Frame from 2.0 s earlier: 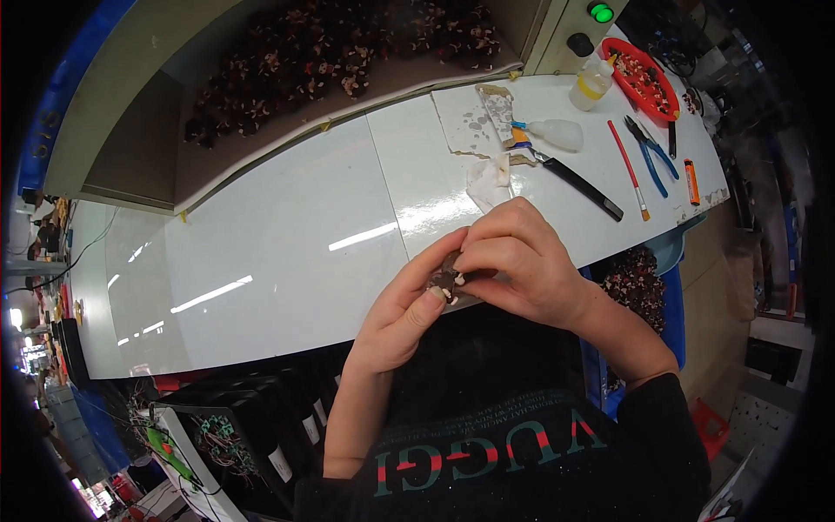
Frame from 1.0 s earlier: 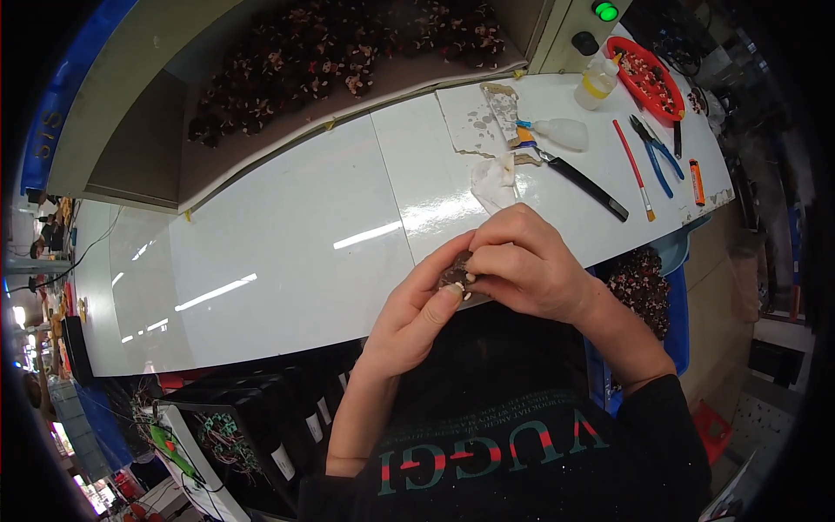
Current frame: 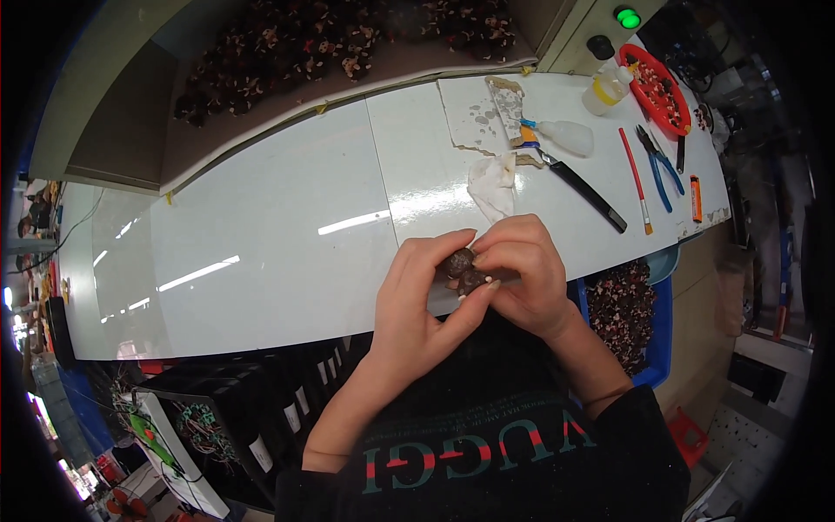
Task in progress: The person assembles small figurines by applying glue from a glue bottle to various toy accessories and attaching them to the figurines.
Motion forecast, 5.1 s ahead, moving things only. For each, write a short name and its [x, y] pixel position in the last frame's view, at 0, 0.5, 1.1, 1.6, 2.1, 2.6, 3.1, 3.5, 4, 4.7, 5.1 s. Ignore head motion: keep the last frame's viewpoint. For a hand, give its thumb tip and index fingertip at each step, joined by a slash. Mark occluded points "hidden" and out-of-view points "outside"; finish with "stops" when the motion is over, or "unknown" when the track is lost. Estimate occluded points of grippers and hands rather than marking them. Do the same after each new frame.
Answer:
small brown monkey figurine: [465, 270] [453, 260] [449, 270] [453, 269] [581, 341] hidden hidden hidden hidden hidden hidden
small brown monkey figurine: hidden hidden hidden hidden hidden hidden [479, 174] [458, 258] [458, 261] [448, 249] [443, 253]
left hand: [487, 291]/[468, 236] [485, 281]/[445, 240] [482, 289]/[440, 244] [427, 286]/[428, 253] [320, 249]/[326, 207] [317, 13]/outside [473, 185]/[467, 165] [434, 238]/[454, 233] [436, 238]/[456, 243] [408, 244]/[442, 227] [413, 268]/[434, 224]
right hand: [468, 279]/[481, 258] [457, 274]/[466, 241] [450, 287]/[452, 252] [454, 288]/[470, 251] [584, 360]/[579, 336] [596, 327]/[593, 299] [534, 253]/[537, 188] [460, 292]/[470, 243] [456, 294]/[473, 249] [459, 277]/[474, 240] [454, 272]/[465, 238]

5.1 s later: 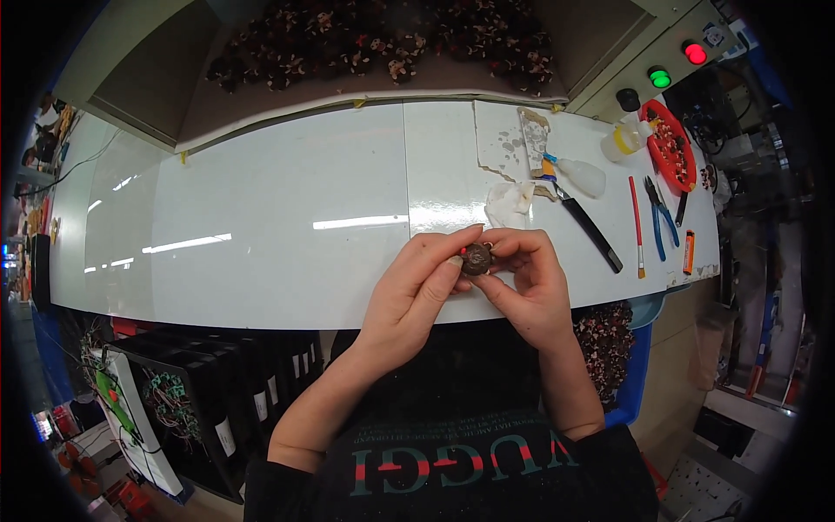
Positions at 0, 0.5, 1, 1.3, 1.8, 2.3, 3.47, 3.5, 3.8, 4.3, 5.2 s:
left hand: [450, 266]/[475, 230] [465, 276]/[475, 228] [464, 271]/[470, 226] [467, 258]/[475, 222] [469, 259]/[485, 223] [469, 261]/[480, 231] [460, 269]/[465, 214] [460, 269]/[466, 215] [447, 254]/[466, 225] stops
right hand: [479, 279]/[495, 249] [480, 279]/[500, 261] [481, 285]/[510, 255] [485, 291]/[514, 258] [489, 289]/[514, 260] [486, 293]/[504, 268] [477, 284]/[497, 263] stops

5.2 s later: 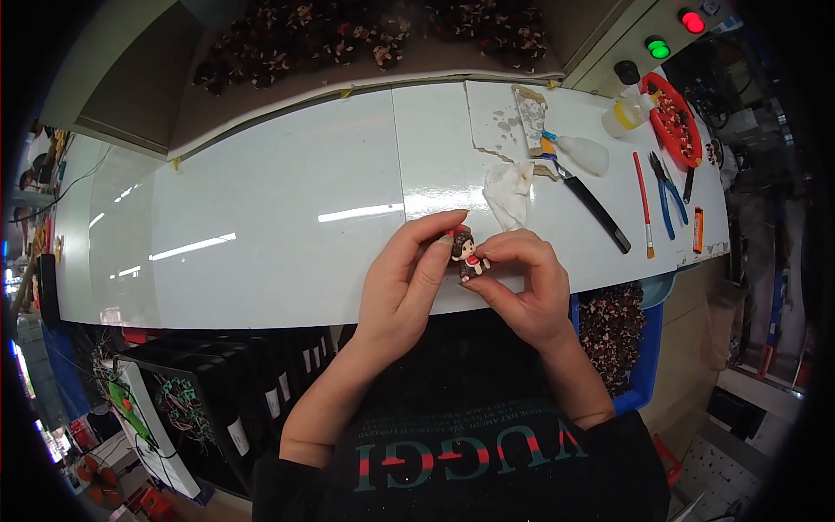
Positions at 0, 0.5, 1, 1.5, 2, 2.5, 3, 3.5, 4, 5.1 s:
small brown monkey figurine: [466, 254] [467, 255] [481, 250] [486, 253] [498, 257] hidden hidden hidden hidden hidden
small brown monkey figurine: hidden hidden hidden hidden hidden hidden hidden outside [498, 241] [474, 256]
left hand: [441, 245]/[458, 216] [449, 245]/[459, 220] [460, 253]/[475, 222] [465, 247]/[478, 229] [475, 246]/[488, 233] [429, 72]/[435, 44] outside [509, 17]/outside [520, 270]/[488, 206] [457, 261]/[466, 210]
right hand: [468, 282]/[492, 252] [466, 291]/[486, 254] [474, 284]/[503, 233] [481, 283]/[502, 235] [490, 287]/[515, 242] [681, 326]/[696, 303] [570, 276]/[570, 260] [573, 263]/[580, 243] [508, 275]/[519, 246] [470, 277]/[487, 246]

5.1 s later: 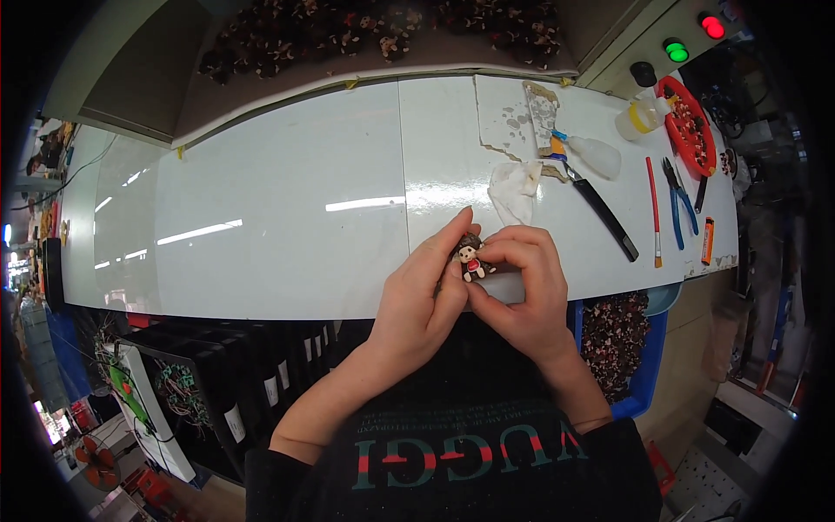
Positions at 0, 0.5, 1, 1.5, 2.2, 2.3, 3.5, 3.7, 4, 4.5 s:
small brown monkey figurine: [471, 260] [500, 243] [471, 251] [418, 242] [404, 258] [402, 258] [400, 255] [406, 258] [417, 259] [452, 269]
white glue bottle with blue nozzle: [596, 157] [596, 157] [596, 157] [599, 157] [579, 247] [567, 250] [603, 177] [586, 148] [582, 132] [582, 132]
left hand: [453, 264]/[465, 211] [462, 260]/[478, 208] [456, 232]/[468, 197] [396, 243]/[430, 196] [382, 253]/[423, 213] [382, 254]/[424, 213] [393, 276]/[416, 212] [406, 287]/[416, 210] [415, 286]/[418, 204] [445, 293]/[437, 205]
right hand: [467, 280]/[485, 251] [485, 267]/[508, 232] [695, 140]/[711, 132] [565, 157]/[581, 137] [495, 285]/[521, 229] [487, 290]/[514, 237] [553, 196]/[560, 171] [551, 159]/[557, 140] [554, 158]/[566, 122] [454, 280]/[439, 232]

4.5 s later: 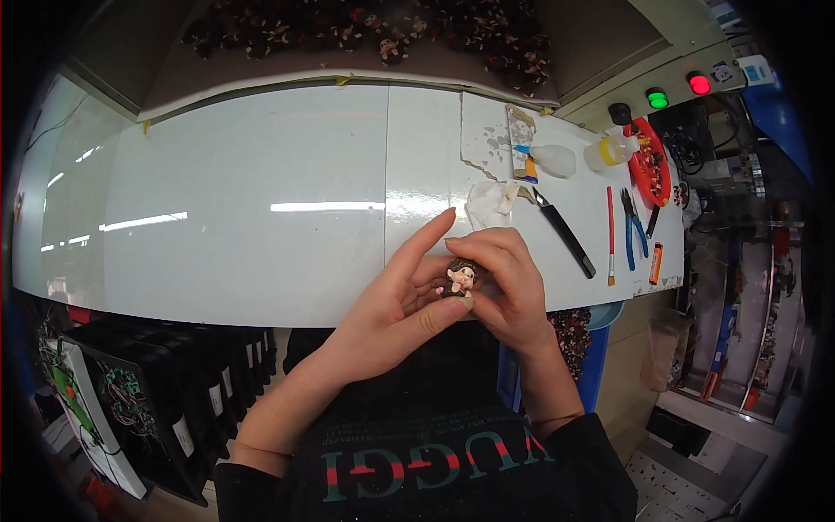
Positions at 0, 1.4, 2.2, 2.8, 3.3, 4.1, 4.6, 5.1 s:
small brown monkey figurine: [461, 279] [500, 278] [503, 279] [505, 280] [507, 281] [509, 283] [501, 286] [496, 277]
left hand: [462, 302]/[448, 215] outside outside outside outside [462, 469]/[540, 404] [498, 309]/[479, 221] [502, 305]/[491, 218]
right hand: [452, 290]/[453, 243] [489, 283]/[503, 244] unknown

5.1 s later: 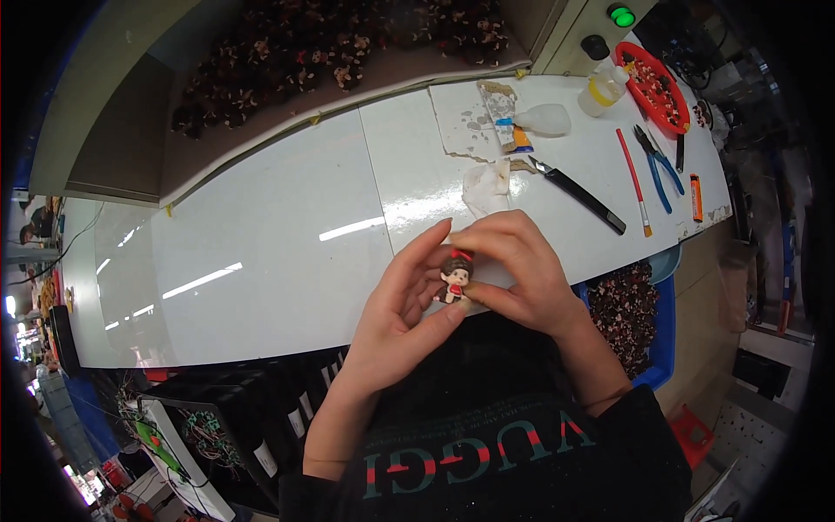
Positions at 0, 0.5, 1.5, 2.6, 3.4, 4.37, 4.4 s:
small brown monkey figurine: [455, 278] [451, 264] [440, 268] [441, 270] [438, 277] [463, 277] [463, 277]
left hand: [463, 305]/[438, 220] [462, 295]/[439, 223] [411, 268]/[426, 228] [415, 270]/[430, 237] [418, 273]/[433, 243] [429, 262]/[456, 265] [429, 262]/[456, 266]
right hand: [461, 289]/[459, 241] [464, 290]/[467, 243] [449, 292]/[459, 252] [447, 299]/[461, 259] [445, 304]/[456, 271] [455, 314]/[478, 260] [455, 314]/[479, 260]

